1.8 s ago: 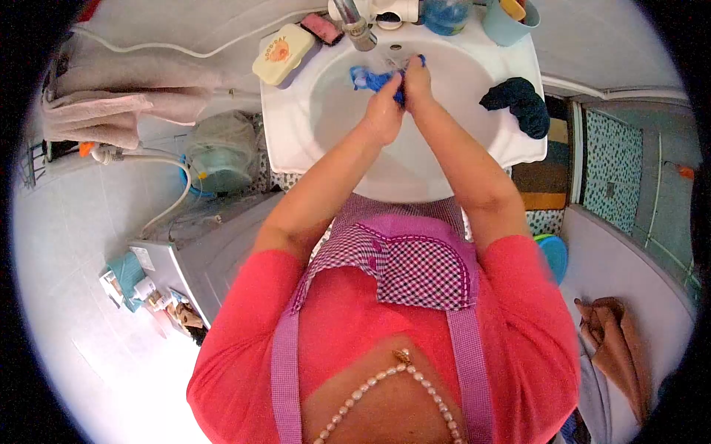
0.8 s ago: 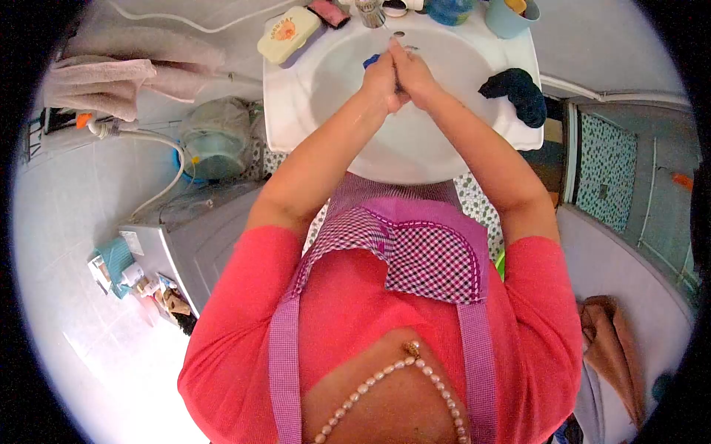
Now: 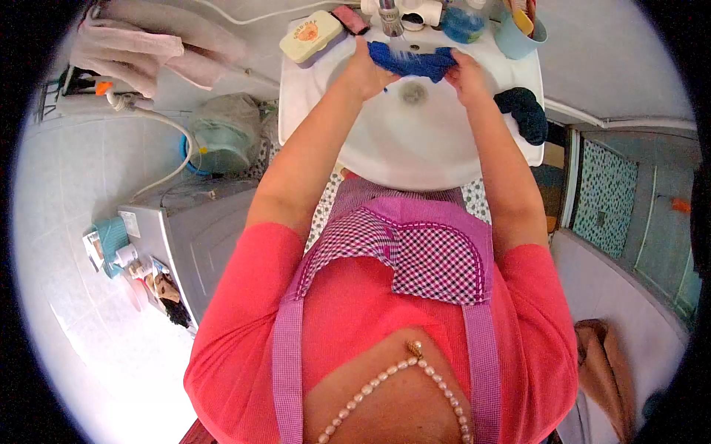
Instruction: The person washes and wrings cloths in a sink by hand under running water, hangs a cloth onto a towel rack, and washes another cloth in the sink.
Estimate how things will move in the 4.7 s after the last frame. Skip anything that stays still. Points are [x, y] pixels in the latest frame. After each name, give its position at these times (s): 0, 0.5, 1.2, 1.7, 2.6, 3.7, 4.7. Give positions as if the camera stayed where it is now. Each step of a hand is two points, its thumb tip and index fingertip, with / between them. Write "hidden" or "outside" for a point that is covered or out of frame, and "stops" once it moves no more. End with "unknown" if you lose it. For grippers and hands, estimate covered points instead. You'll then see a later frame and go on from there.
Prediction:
blue wash mitt cloth: [412, 62] [409, 63] [395, 67] [416, 73] [417, 83] [423, 56] [459, 34]
left hand: [358, 35]/[396, 42] [377, 30]/[411, 39] [396, 62]/[412, 66] [406, 49]/[419, 55] [411, 49]/[428, 62] [384, 30]/[412, 32] [427, 9]/[455, 7]
right hand: [450, 50]/[445, 54] [433, 49]/[417, 55] [402, 69]/[404, 61] [436, 40]/[446, 21] [426, 54]/[408, 65] [460, 39]/[466, 41] outside

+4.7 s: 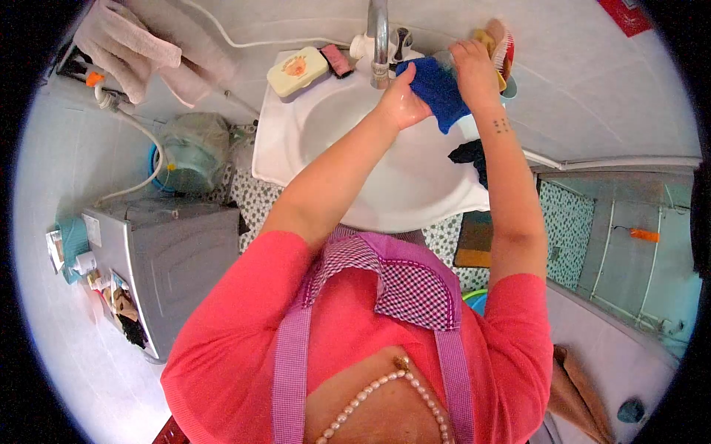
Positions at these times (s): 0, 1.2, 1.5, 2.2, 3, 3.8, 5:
blue wash mitt cloth: [438, 90] [440, 87] [437, 87] [435, 88] [429, 90] [387, 122] [350, 138]
left hand: [413, 63]/[438, 64] [413, 58]/[443, 59] [412, 64]/[440, 64] [406, 64]/[434, 64] [395, 66]/[424, 66] [388, 117]/[400, 119] [351, 125]/[359, 127]
right hand: [464, 59]/[453, 40] [474, 74]/[464, 47] [469, 79]/[461, 53] [472, 70]/[463, 48] [474, 77]/[463, 52] [407, 115]/[397, 115] [348, 139]/[360, 134]

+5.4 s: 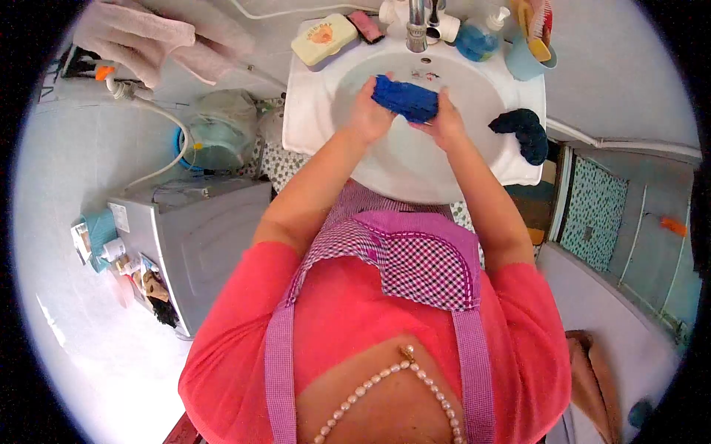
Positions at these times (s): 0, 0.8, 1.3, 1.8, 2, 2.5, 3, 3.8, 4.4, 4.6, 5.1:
blue wash mitt cloth: [405, 99] [393, 97] [400, 102] [411, 111] [412, 110] [416, 119] [391, 86] [424, 89] [454, 79] [462, 66] [466, 51]
left hand: [374, 80]/[390, 75] [378, 99]/[396, 94] [399, 95]/[419, 98] [404, 96]/[410, 93] [399, 117]/[406, 91] [394, 101]/[411, 114] [398, 88]/[408, 85] [404, 69]/[418, 77] [446, 68]/[462, 67] [447, 51]/[469, 49] [438, 33]/[464, 26]
right hand: [444, 83]/[423, 91] [407, 82]/[410, 89] [418, 82]/[420, 94] [412, 143]/[418, 136] [424, 117]/[437, 103] [425, 88]/[421, 85] [394, 100]/[403, 87] [447, 65]/[443, 77] [505, 45]/[510, 28] [509, 30]/[504, 6] [498, 34]/[493, 11]

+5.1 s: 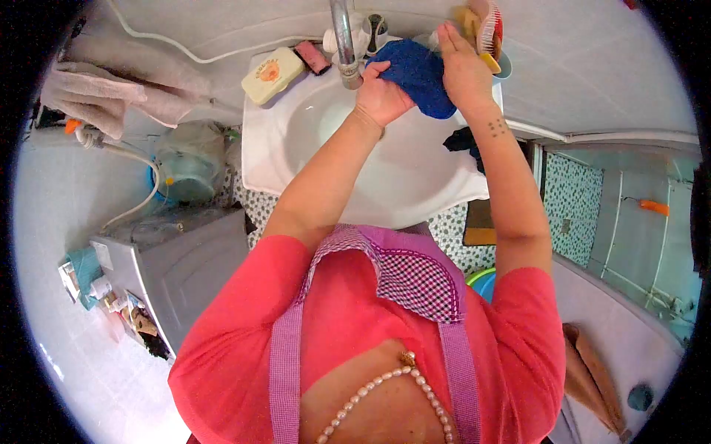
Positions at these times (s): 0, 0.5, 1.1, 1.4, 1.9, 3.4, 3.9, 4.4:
blue wash mitt cloth: [417, 75] [416, 93] [351, 122] [359, 128] [364, 106] [340, 127] [324, 127] [362, 128]
left hand: [387, 60]/[414, 49] [383, 69]/[412, 68] [352, 118]/[364, 116] [355, 122]/[371, 118] [359, 101]/[372, 95] [353, 126]/[363, 121] [342, 130]/[352, 126] [354, 124]/[371, 121]
right hand: [451, 52]/[445, 28] [452, 74]/[461, 43] [357, 127]/[368, 110] [366, 94]/[362, 88] [396, 82]/[387, 81] [357, 113]/[359, 109] [326, 140]/[336, 125] [376, 105]/[382, 103]

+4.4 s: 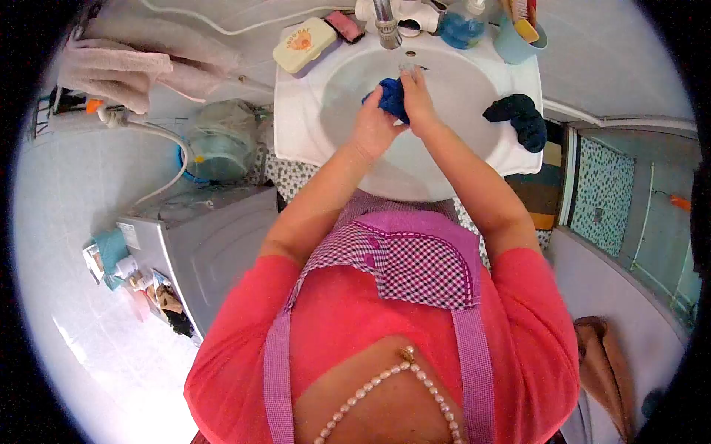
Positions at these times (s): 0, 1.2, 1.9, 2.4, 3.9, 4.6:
blue wash mitt cloth: [390, 98] [392, 111] [402, 117] [413, 118] [400, 92] [415, 64]
left hand: [381, 92]/[399, 89] [374, 100]/[396, 104] [367, 91]/[397, 101] [370, 91]/[389, 99] [379, 73]/[392, 75] [419, 79]/[422, 61]
right hand: [404, 74]/[410, 73] [361, 130]/[369, 132] [410, 108]/[413, 97] [374, 131]/[381, 126] [423, 69]/[406, 68] [436, 67]/[421, 35]

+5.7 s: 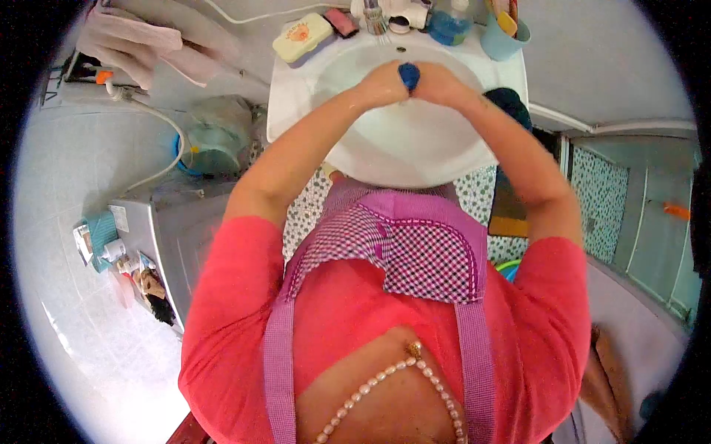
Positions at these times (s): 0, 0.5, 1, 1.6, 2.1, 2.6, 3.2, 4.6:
blue wash mitt cloth: [409, 75] [383, 61] [380, 79] [386, 75] [404, 57] [370, 62] [380, 63] hidden
left hand: [410, 95]/[408, 79] [354, 45]/[359, 60] [370, 40]/[380, 46] [378, 51]/[374, 41] [412, 22]/[422, 19] [382, 37]/[394, 32] [359, 53]/[377, 58] [419, 93]/[423, 84]
right hand: [404, 92]/[404, 79] [420, 50]/[413, 46] [386, 51]/[385, 47] [408, 65]/[408, 57] [414, 80]/[405, 80] [393, 44]/[378, 49] [369, 66]/[376, 64] [413, 66]/[407, 53]

